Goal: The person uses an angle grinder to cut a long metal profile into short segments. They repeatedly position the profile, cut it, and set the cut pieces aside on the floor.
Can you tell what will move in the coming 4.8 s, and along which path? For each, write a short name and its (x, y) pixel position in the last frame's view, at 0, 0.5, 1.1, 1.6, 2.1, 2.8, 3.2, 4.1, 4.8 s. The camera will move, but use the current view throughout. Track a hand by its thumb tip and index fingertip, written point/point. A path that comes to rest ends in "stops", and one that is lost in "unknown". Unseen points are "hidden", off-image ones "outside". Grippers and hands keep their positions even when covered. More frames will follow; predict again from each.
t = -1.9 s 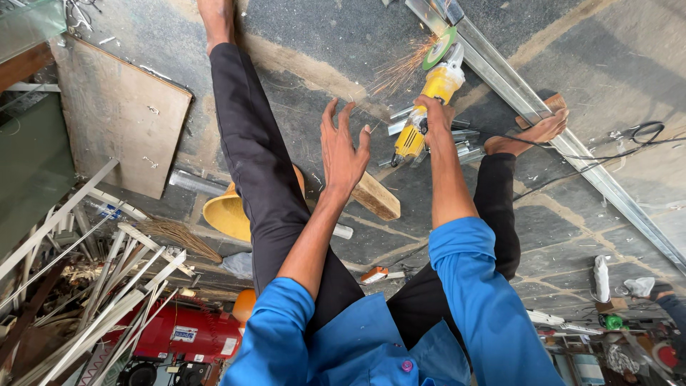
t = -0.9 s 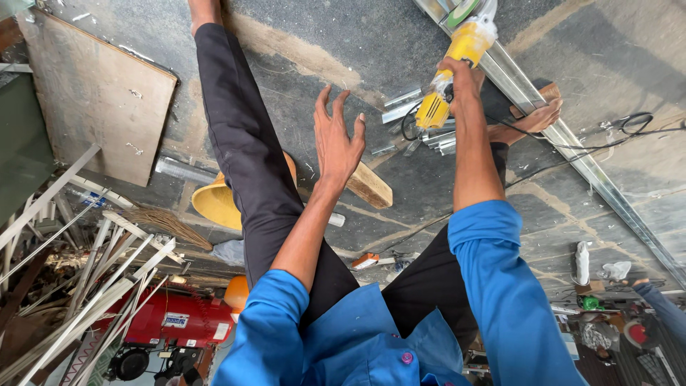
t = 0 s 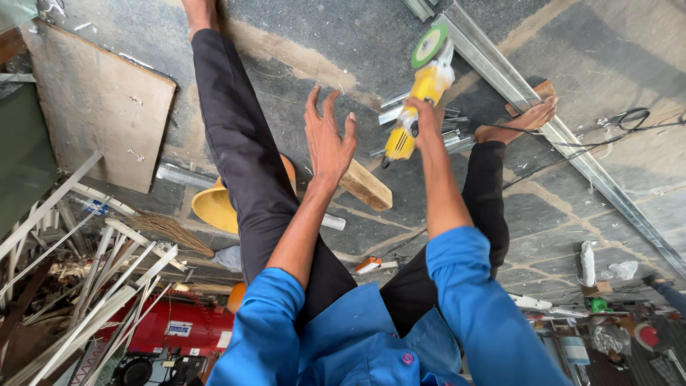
yellow angle grinder: (422, 94) (466, 107) (474, 77) (471, 78) (457, 75) (461, 67) (466, 70) (488, 91) (439, 68)
left hand: (350, 117)/(335, 91) (441, 178)/(466, 151) (440, 137)/(458, 111) (440, 136)/(449, 120) (426, 137)/(439, 119) (429, 124)/(438, 104) (442, 100)/(423, 74) (415, 112)/(420, 94) (417, 136)/(425, 116)
right hand: (408, 99)/(411, 97) (446, 110)/(443, 112) (453, 86)/(454, 86) (450, 85)/(452, 85) (434, 86)/(439, 81) (440, 65)/(453, 67) (468, 73)/(477, 72) (536, 107)/(569, 103) (404, 71)/(424, 72)

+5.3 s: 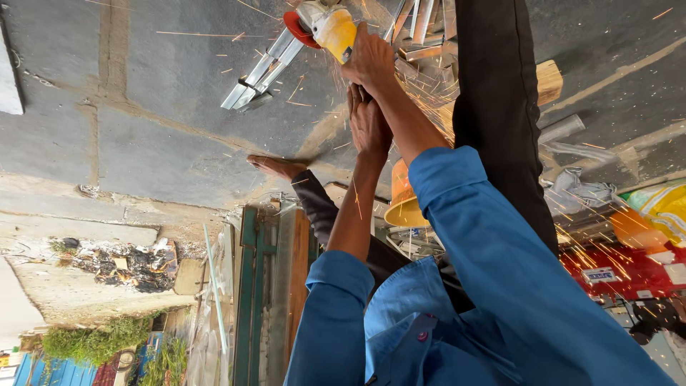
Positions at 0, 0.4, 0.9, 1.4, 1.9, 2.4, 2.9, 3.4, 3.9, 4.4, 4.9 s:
yellow angle grinder: (343, 41) (342, 39) (345, 41) (347, 42) (350, 42) (352, 44) (353, 46) (390, 69) (377, 13) (370, 12) (372, 7)
left hand: (390, 100)/(377, 74) (389, 101)/(375, 75) (392, 101)/(380, 77) (393, 100)/(381, 77) (395, 100)/(380, 77) (397, 101)/(382, 79) (398, 103)/(384, 81) (419, 131)/(405, 103) (412, 87)/(394, 51) (401, 78)/(381, 42) (406, 79)/(385, 42)
right hand: (350, 68)/(364, 36) (351, 66)/(366, 30) (354, 67)/(368, 33) (355, 71)/(372, 34) (356, 71)/(373, 33) (357, 73)/(376, 35) (361, 71)/(377, 37) (387, 89)/(399, 71) (377, 33)/(380, 19) (377, 16)/outside (378, 21)/(382, 5)

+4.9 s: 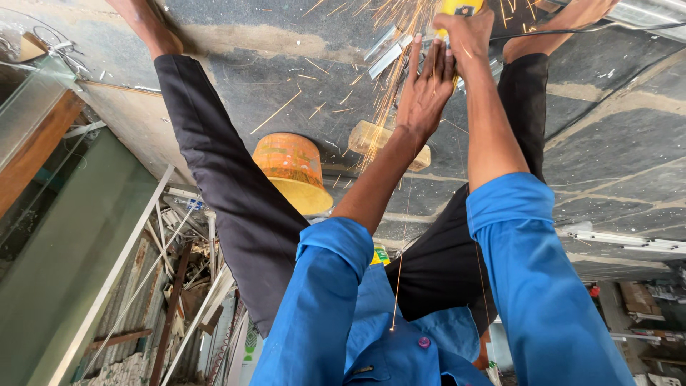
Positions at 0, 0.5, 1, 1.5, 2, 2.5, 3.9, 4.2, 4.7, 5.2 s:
yellow angle grinder: (459, 10) (428, 22) (404, 22) (402, 45) (513, 7) (529, 8) (478, 5) outside outside (455, 1)
left hand: (427, 90)/(447, 48) (411, 100)/(422, 85) (395, 110)/(404, 74) (383, 127)/(399, 89) (476, 109)/(496, 61) (491, 101)/(510, 57) (454, 106)/(456, 81) (453, 103)/(466, 59) (446, 95)/(466, 52) (443, 104)/(459, 62)
right hand: (438, 21)/(450, 14) (403, 38)/(422, 26) (373, 41)/(401, 33) (375, 55)/(398, 44) (479, 21)/(487, 14) (502, 22)/(511, 17) (448, 23)/(462, 18) (444, 22)/(473, 1) (436, 9)/outside (422, 20)/(438, 13)

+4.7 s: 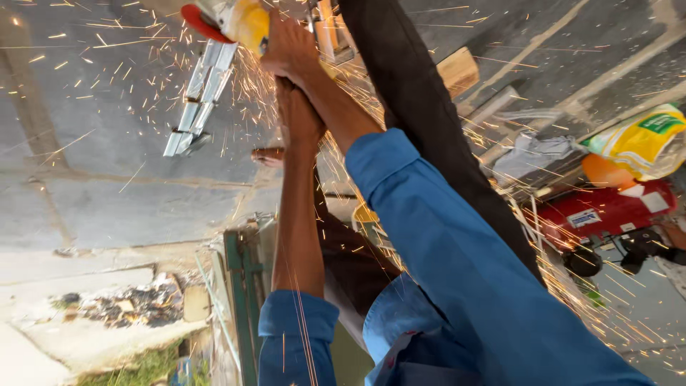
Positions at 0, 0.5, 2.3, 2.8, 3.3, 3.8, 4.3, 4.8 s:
yellow angle grinder: (256, 29) (266, 46) hidden hidden hidden (317, 46) outside outside
left hand: (329, 95)/(301, 61) (338, 99)/(310, 66) (356, 98)/(326, 68) (356, 95)/(324, 65) (367, 96)/(331, 66) (379, 109)/(341, 75) (388, 70)/(344, 39) (413, 12)/outside
right hand: (271, 59)/(275, 15) (281, 66)/(287, 40) unknown

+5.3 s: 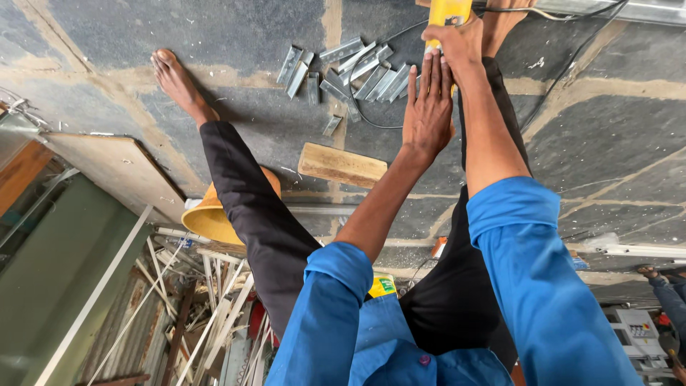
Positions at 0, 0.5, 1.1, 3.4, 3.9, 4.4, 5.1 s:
yellow angle grinder: (449, 15) (476, 58) (625, 140) (511, 29) (488, 55) (407, 49) outside
long galvanized metal profile: (590, 6) (590, 6) outside hidden hidden outside outside
left hand: (438, 112)/(442, 59) (421, 96)/(409, 60) outside unknown
right hand: (429, 30)/(435, 27) (467, 51)/(468, 43) (648, 135)/(627, 114) (506, 57)/(494, 22) (479, 86)/(470, 51) (389, 66)/(395, 44) (307, 4)/outside

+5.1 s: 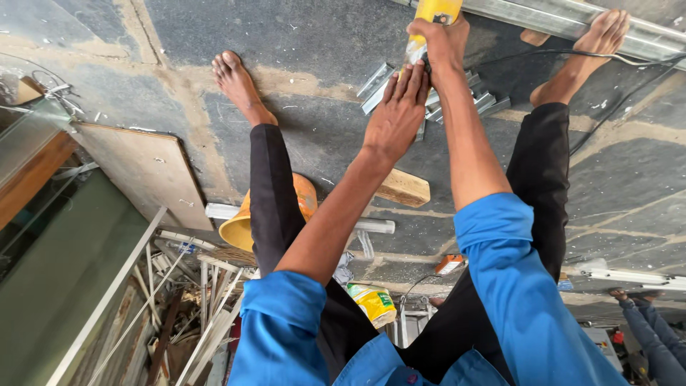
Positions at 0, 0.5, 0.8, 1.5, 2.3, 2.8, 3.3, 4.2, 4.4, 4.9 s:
yellow angle grinder: (435, 15) (426, 23) (419, 15) (397, 1) (391, 18) (390, 37) (397, 38) (400, 46) stops
left hand: (408, 106)/(422, 69) (404, 112)/(419, 70) (393, 112)/(411, 68) (374, 124)/(392, 71) (367, 136)/(387, 78) (367, 153)/(388, 100) (376, 154)/(394, 99) (375, 161)/(393, 105) stops
right hand: (414, 25)/(423, 19) (407, 27)/(421, 25) (391, 29)/(407, 19) (371, 29)/(395, 20) (367, 39)/(401, 24) (369, 64)/(391, 51) (371, 62)/(399, 51) (375, 68)/(399, 58) stops

